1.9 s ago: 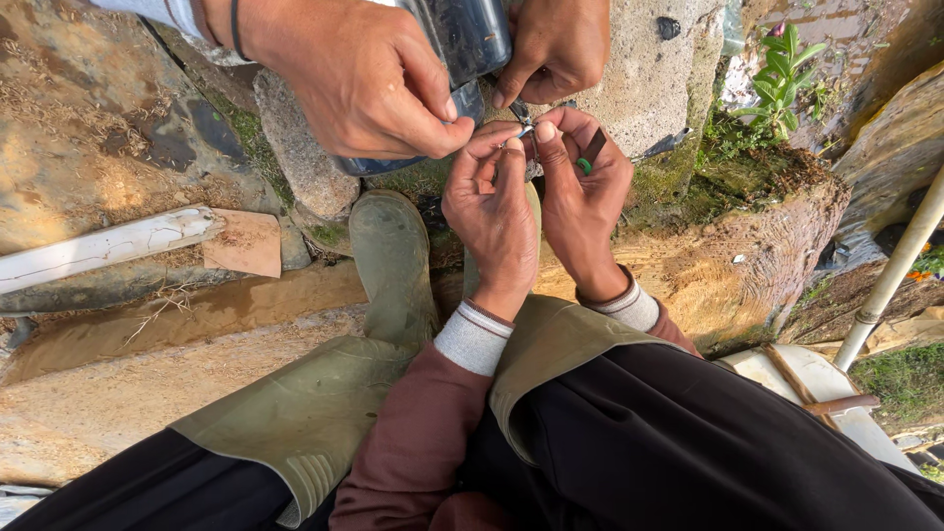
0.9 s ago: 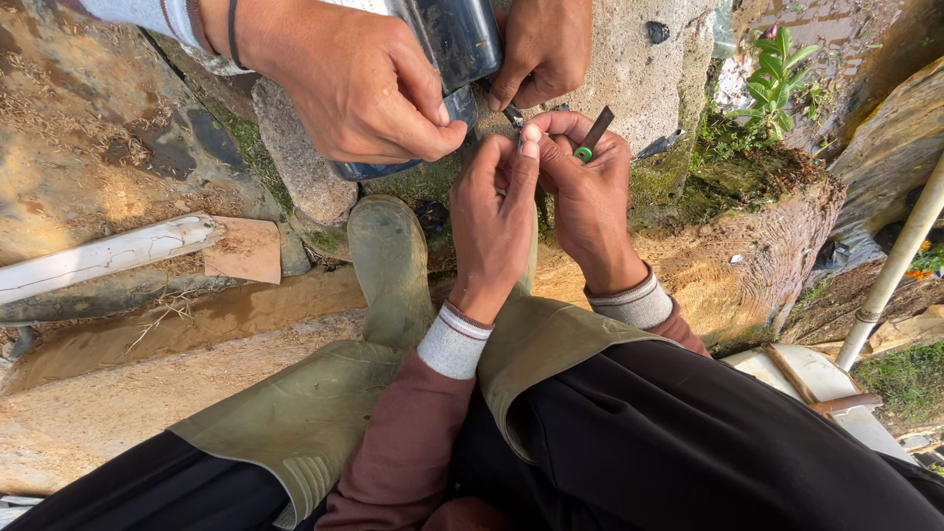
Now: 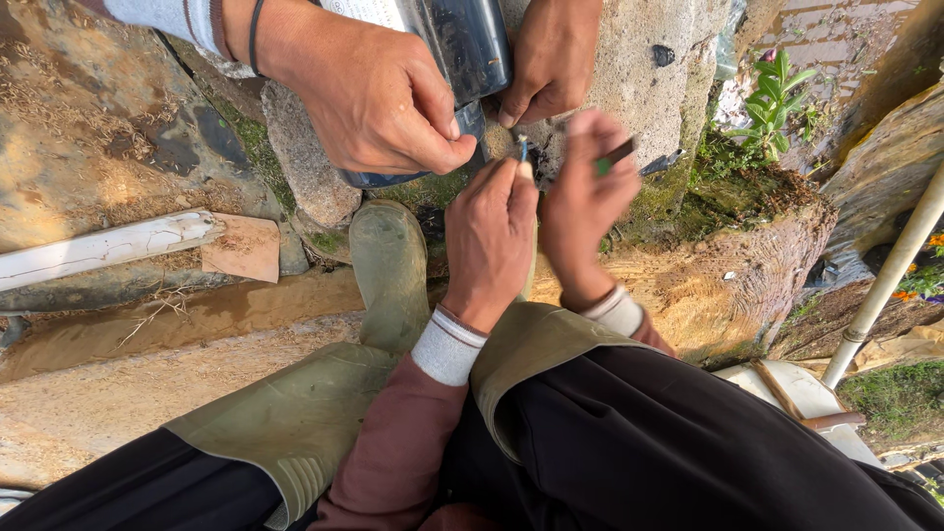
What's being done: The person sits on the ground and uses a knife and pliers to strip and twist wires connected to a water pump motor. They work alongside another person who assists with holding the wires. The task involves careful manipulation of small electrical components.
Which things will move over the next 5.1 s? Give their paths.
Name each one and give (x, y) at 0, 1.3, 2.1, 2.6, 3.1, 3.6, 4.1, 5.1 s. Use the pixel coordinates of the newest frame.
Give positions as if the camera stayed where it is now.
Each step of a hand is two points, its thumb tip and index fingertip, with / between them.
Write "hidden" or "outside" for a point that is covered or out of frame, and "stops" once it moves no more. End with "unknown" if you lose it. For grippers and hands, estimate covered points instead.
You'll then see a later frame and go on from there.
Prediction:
small knife with green handle: (606, 162) (726, 193) (635, 195) (628, 190) (631, 172) (631, 186) (629, 181) (644, 174)
black pump cable with stripped wire ends: (522, 143) (546, 146) (548, 130) (550, 134) (547, 135) (548, 135) (543, 131) (538, 128)
left hand: (524, 169)/(515, 190) (542, 166)/(533, 151) (556, 151)/(556, 152) (543, 154)/(540, 136) (544, 153)/(547, 135) (550, 150)/(559, 130) (548, 147)/(560, 121) (546, 151)/(560, 119)
right hand: (596, 95)/(591, 90) (678, 156)/(689, 155) (593, 157)/(593, 165) (576, 152)/(592, 144) (586, 142)/(578, 133) (577, 150)/(583, 142) (570, 156)/(580, 143) (586, 145)/(592, 134)

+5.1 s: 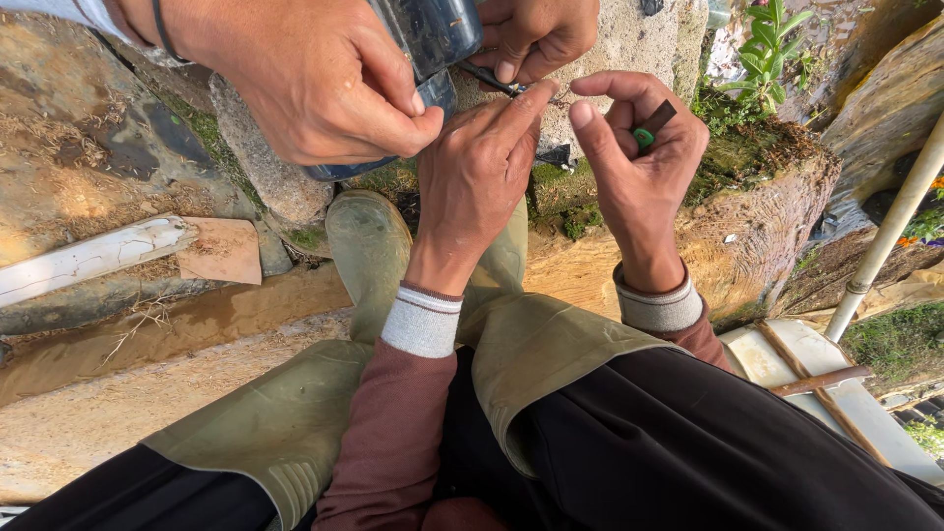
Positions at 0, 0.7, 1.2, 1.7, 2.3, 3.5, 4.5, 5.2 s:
small knife with green handle: (645, 134) (631, 132) (614, 130) (613, 133) (640, 142) (648, 157) hidden (618, 151)
black pump cable with stripped wire ends: (527, 91) (525, 95) (523, 97) (522, 97) (519, 90) (537, 116) (510, 94) (501, 94)
left hand: (536, 116)/(550, 79) (539, 124)/(546, 90) (535, 123)/(538, 104) (532, 125)/(543, 98) (534, 110)/(534, 94) (566, 141)/(561, 122) (528, 118)/(527, 96) (519, 116)/(520, 111)
right hand: (580, 107)/(585, 93) (565, 117)/(567, 107) (566, 120)/(562, 110) (566, 118)/(565, 115) (558, 112)/(581, 77) (602, 133)/(588, 137) (546, 123)/(559, 105) (563, 104)/(563, 95)

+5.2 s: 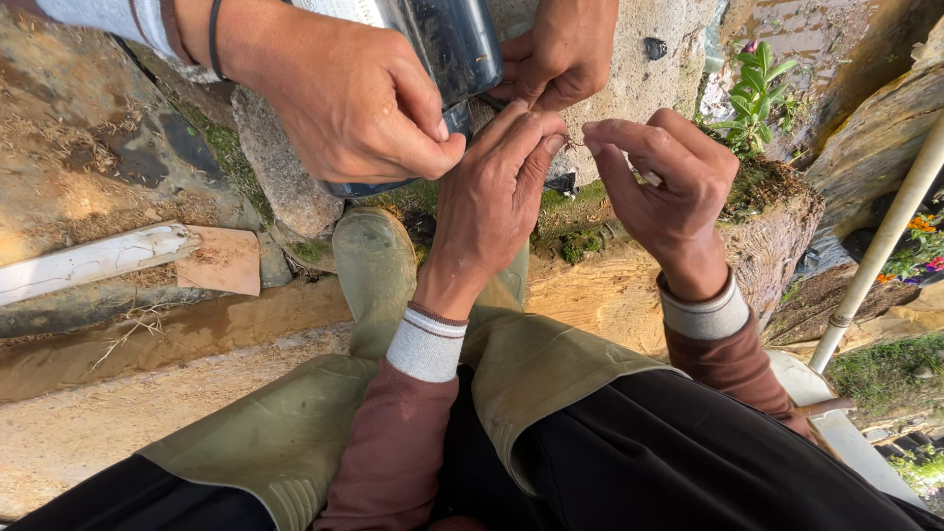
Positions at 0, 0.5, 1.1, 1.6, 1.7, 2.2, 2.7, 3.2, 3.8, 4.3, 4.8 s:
small knife with green handle: (651, 177) (610, 193) (623, 167) (651, 154) (655, 157) (609, 188) (607, 172) (625, 126) (618, 122) hidden hidden
pincer pliers with black and orange handles: hidden hidden hidden hidden hidden hidden (223, 87) (223, 87) (223, 87) (223, 87) (273, 192)
left hand: (559, 139)/(558, 134) (564, 139)/(557, 135) (562, 154)/(556, 134) (563, 128)/(556, 114) (559, 123)/(551, 121) (553, 120)/(551, 119) (558, 124)/(552, 125) (562, 129)/(556, 127) (553, 130)/(548, 121) (543, 162)/(535, 122) (554, 145)/(549, 127)
right hand: (596, 130)/(600, 121) (584, 138)/(575, 131) (585, 135)/(586, 129) (586, 126)/(600, 109) (580, 126)/(615, 104) (564, 129)/(577, 122) (572, 127)/(584, 127) (594, 125)/(580, 135) (628, 130)/(660, 89) (336, 145)/(221, 172) (234, 290)/(146, 276)

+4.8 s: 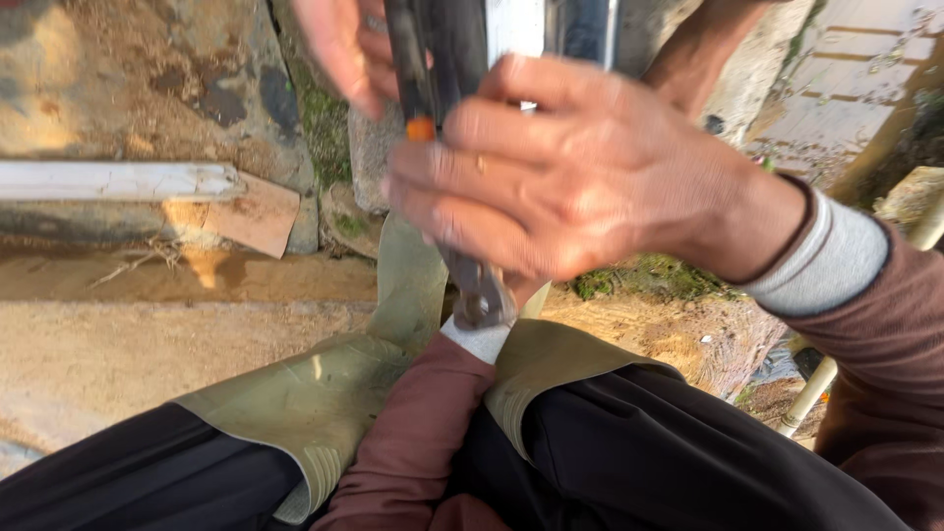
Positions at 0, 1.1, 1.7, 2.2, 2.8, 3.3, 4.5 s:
pincer pliers with black and orange handles: (443, 145) (644, 348) (760, 262) (734, 202) stops
left hand: (612, 187)/(608, 173) (622, 171)/(613, 162) (612, 174)/(620, 155) (604, 173)/(615, 161) (607, 170)/(608, 163) (609, 174)/(611, 165) (591, 181)/(611, 164)
right hand: (428, 205)/(386, 167) (639, 353)/(618, 356) (743, 279)/(763, 220) (754, 215)/(750, 151) (749, 216)/(748, 160) (737, 230)/(740, 164) (757, 220)/(725, 176)

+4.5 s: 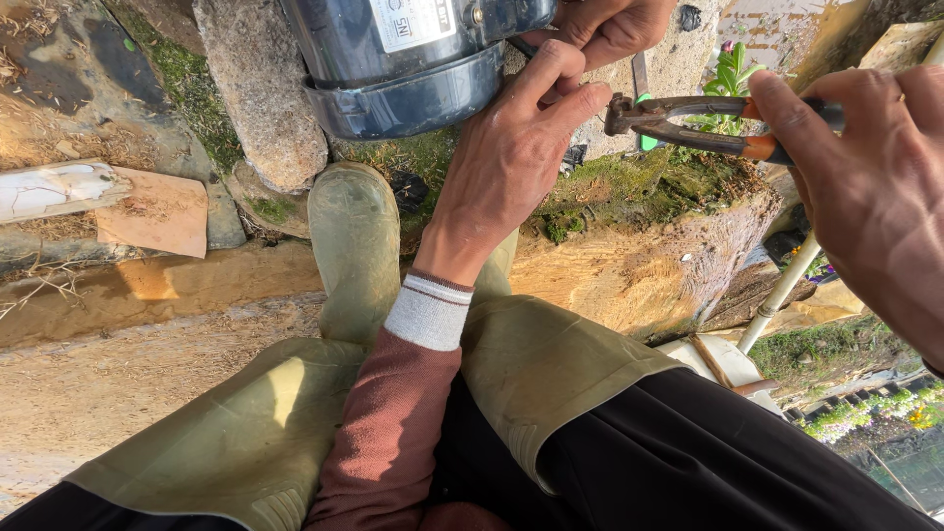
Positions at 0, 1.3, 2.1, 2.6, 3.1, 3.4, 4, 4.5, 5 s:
pincer pliers with black and orange handles: (754, 128) (748, 183) (749, 149) (734, 176) (732, 194) (757, 174) (773, 120) (763, 114) (763, 118)
left hand: (580, 117)/(607, 94) (599, 102)/(591, 93) (603, 103)/(585, 105) (600, 109)/(587, 100) (586, 122)/(588, 113) (589, 111)/(586, 94) (597, 119)/(582, 118) (596, 109)/(582, 114) (594, 111)/(586, 108)
right hand: (795, 147)/(757, 91) (761, 206)/(756, 139) (781, 185)/(771, 117) (745, 206)/(735, 149) (760, 199)/(721, 233) (754, 211)/(735, 178) (825, 139)/(775, 99) (841, 130)/(787, 79) (839, 133)/(780, 80)

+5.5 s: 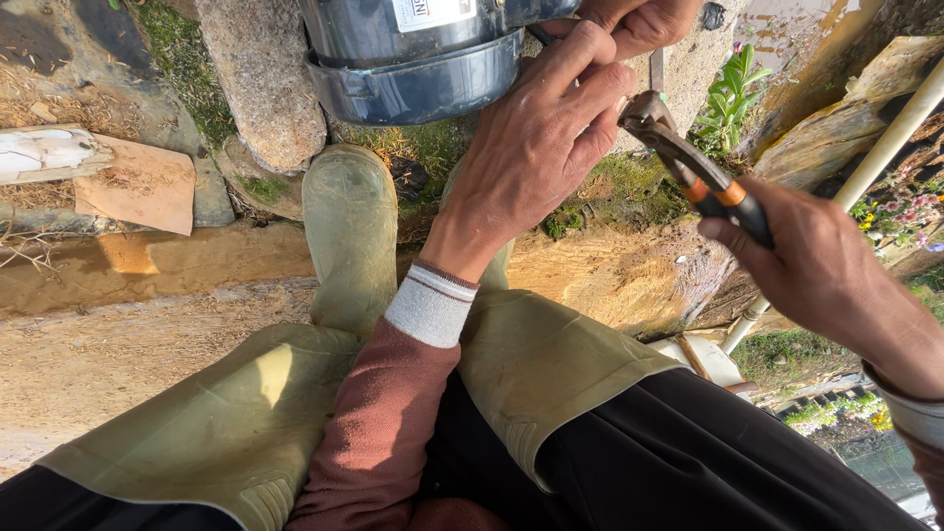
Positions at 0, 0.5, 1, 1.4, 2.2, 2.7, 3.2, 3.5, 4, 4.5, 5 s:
pincer pliers with black and orange handles: (714, 192) (716, 248) (796, 266) (659, 270) (614, 284) (669, 267) (718, 203) (712, 195) (702, 207) (717, 216) (706, 212)
black pump cable with stripped wire ends: (605, 80) (601, 85) (581, 80) (602, 77) (581, 87) stops
left hand: (622, 106)/(623, 83) (576, 122)/(624, 85) (602, 101)/(600, 88) (624, 106)/(638, 78) (626, 202)/(622, 197) (590, 133)/(626, 98) (579, 130)/(626, 98) (577, 130)/(617, 96) (573, 132)/(609, 100) (583, 129)/(614, 102) (582, 130)/(611, 102)
right hand: (717, 228)/(724, 216) (770, 276)/(743, 314) (734, 331)/(745, 307) (655, 296)/(648, 256) (607, 310)/(599, 277) (648, 277)/(668, 222) (715, 233)/(735, 168) (713, 225)/(728, 162) (692, 241)/(695, 180) (703, 241)/(702, 178) (697, 251)/(703, 185)

